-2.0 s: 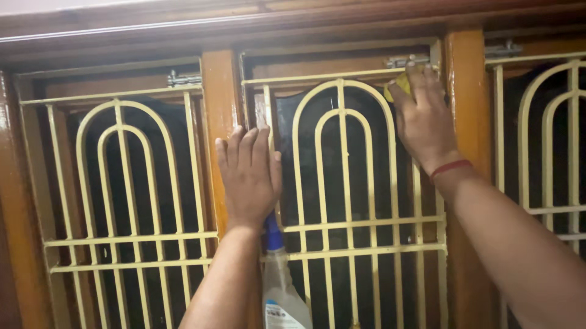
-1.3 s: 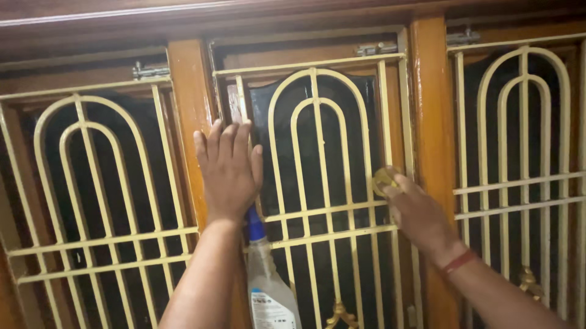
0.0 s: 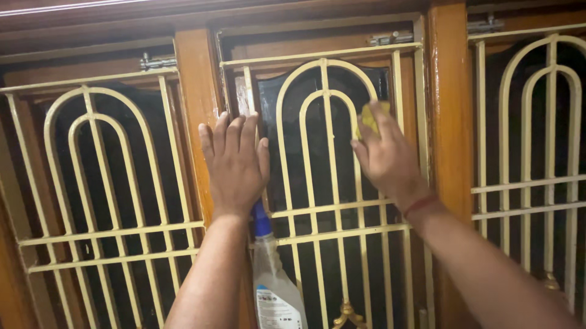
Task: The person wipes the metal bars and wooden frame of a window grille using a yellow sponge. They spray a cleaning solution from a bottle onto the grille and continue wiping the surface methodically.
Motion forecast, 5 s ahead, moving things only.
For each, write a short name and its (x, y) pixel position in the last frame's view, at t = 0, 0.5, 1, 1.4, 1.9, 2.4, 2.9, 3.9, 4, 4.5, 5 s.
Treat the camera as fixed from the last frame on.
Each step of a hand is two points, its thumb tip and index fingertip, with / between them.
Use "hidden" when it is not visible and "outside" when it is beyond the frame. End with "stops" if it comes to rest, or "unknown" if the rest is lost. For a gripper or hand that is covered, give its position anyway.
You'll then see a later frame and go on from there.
yellow sponge cloth: (372, 119) (369, 148) (353, 106) (359, 178) (325, 95) (322, 151) (338, 164) (313, 199) (312, 205) (416, 197) (305, 208)
right hand: (354, 142)/(360, 122) (369, 155)/(368, 131) (323, 139)/(333, 102) (350, 196)/(346, 184) (323, 106)/(319, 85) (297, 184)/(302, 145) (338, 173)/(340, 139) (312, 224)/(294, 213) (309, 229)/(291, 211) (420, 209)/(404, 194) (304, 232)/(288, 216)

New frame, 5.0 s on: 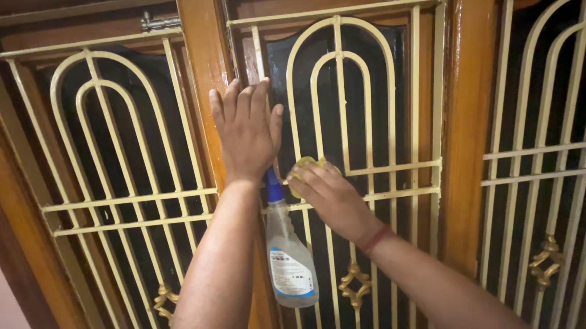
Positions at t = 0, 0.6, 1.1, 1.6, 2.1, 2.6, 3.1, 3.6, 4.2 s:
yellow sponge cloth: (309, 172) (414, 164) (388, 162) (444, 122) (442, 155) (444, 48) (451, 109) outside (455, 152)
clear spray bottle with blue nozzle: (287, 247) (287, 247) (287, 247) (287, 247) (287, 247) (287, 247) (287, 247) (287, 247) (382, 233)
left hand: (279, 108)/(264, 80) (299, 123)/(283, 91) (355, 152)/(350, 122) (360, 155)/(350, 120) (363, 156)/(354, 119) (402, 98)/(398, 62) (411, 101)/(401, 64) (307, 183)/(280, 152) (317, 165)/(289, 151)
right hand: (308, 194)/(294, 179) (426, 170)/(418, 160) (392, 178)/(389, 174) (446, 123)/(467, 89) (425, 179)/(453, 146) (430, 75)/(460, 27) (437, 134)/(464, 93) (446, 29)/outside (449, 173)/(465, 133)

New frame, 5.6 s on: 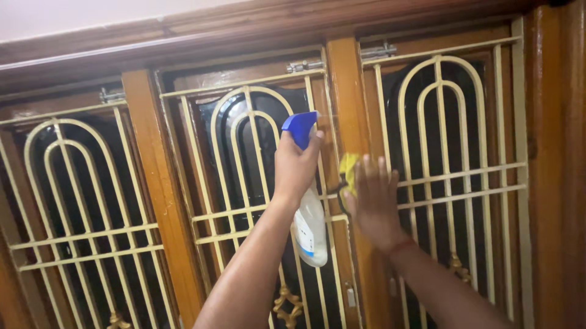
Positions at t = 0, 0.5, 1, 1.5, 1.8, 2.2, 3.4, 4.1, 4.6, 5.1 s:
yellow sponge cloth: (349, 176) (339, 63) (359, 217) (339, 53) (383, 56) (407, 50) (444, 54) (457, 53) (399, 52) (419, 67)
clear spray bottle with blue nozzle: (308, 206) (323, 186) (324, 186) (324, 189) (330, 184) (348, 172) (386, 131) (345, 146) (305, 154) (290, 207)
left hand: (318, 133)/(309, 128) (338, 110)/(321, 103) (334, 112)/(319, 111) (340, 113)/(325, 110) (348, 106)/(334, 100) (368, 94)/(352, 86) (420, 47)/(393, 21) (369, 60)/(347, 51) (308, 65)/(292, 71) (288, 130)/(287, 138)
right hand: (344, 194)/(359, 162) (334, 89)/(348, 50) (356, 235)/(356, 208) (336, 64)/(344, 32) (389, 64)/(388, 49) (405, 70)/(406, 60) (422, 69)/(415, 52) (422, 56)/(419, 52) (397, 57)/(401, 57) (382, 68)/(381, 63)

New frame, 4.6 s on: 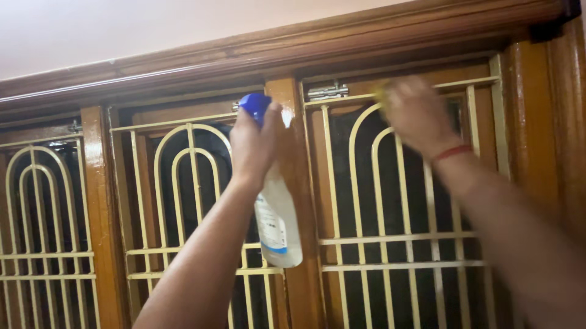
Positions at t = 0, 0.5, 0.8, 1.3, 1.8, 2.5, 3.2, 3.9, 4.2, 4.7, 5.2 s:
yellow sponge cloth: (386, 93) (413, 109) (394, 111) (447, 108) (396, 101) (395, 97) (398, 133) (386, 137) (397, 129) (398, 202) (396, 191)
clear spray bottle with blue nozzle: (273, 196) (257, 253) (257, 275) (267, 312) (272, 318) (174, 239) stops
left hand: (273, 105)/(264, 110) (260, 169)/(264, 177) (260, 189)/(251, 193) (276, 224)/(263, 216) (270, 229)/(243, 212) (321, 160)/(317, 130) (317, 154)/(311, 126) (299, 153)/(287, 127) (277, 151)/(265, 126) (262, 153)/(253, 131) (262, 156)/(254, 134)
right hand: (382, 98)/(390, 98) (371, 109)/(372, 104) (357, 112)/(357, 107) (403, 108)/(408, 111) (347, 116)/(347, 102) (342, 116)/(344, 102) (385, 109)/(411, 91) (376, 113)/(384, 99) (402, 106)/(396, 91) (395, 185)/(394, 176) (393, 162)/(391, 153)

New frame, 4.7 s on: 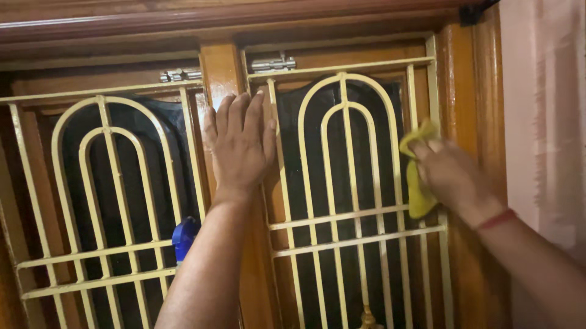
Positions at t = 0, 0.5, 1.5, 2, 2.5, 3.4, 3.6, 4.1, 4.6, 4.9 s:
yellow sponge cloth: (418, 174) (410, 163) (421, 84) (431, 179) (421, 169) (400, 131) (401, 179) (396, 100) (399, 119) (405, 176)
right hand: (417, 155)/(412, 146) (406, 132)/(404, 123) (371, 98)/(399, 55) (408, 187)/(406, 171) (379, 162)/(397, 130) (387, 144)/(406, 108) (394, 194)/(405, 160) (378, 106)/(412, 72) (386, 134)/(416, 99) (399, 190)/(408, 165)

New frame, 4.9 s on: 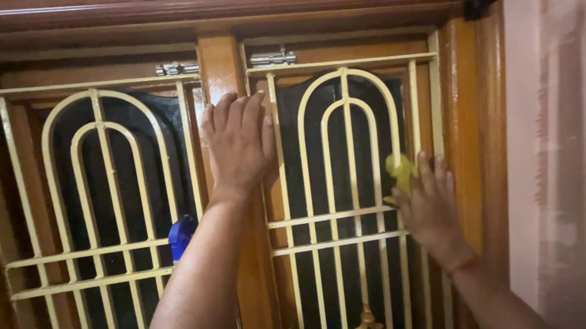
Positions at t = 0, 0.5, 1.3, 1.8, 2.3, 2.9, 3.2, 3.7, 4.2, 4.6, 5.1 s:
yellow sponge cloth: (401, 174) (385, 151) (390, 102) (390, 135) (384, 178) (372, 118) (361, 102) (372, 138) (379, 156) (376, 133) (378, 116)
left hand: (267, 118)/(259, 93) (269, 119)/(261, 94) (271, 120)/(266, 94) (269, 120)/(264, 93) (267, 119)/(263, 94) (273, 122)/(268, 96) (275, 124)/(271, 97) (271, 122)/(269, 97) (272, 122)/(270, 97) (275, 122)/(270, 95) (282, 119)/(278, 94)
right hand: (395, 188)/(404, 163) (377, 156)/(380, 129) (363, 95)/(378, 72) (356, 166)/(378, 121) (386, 191)/(393, 160) (380, 94)/(393, 60) (369, 72)/(382, 31) (384, 128)/(398, 95) (369, 181)/(380, 150) (367, 147)/(405, 105) (372, 137)/(407, 84)

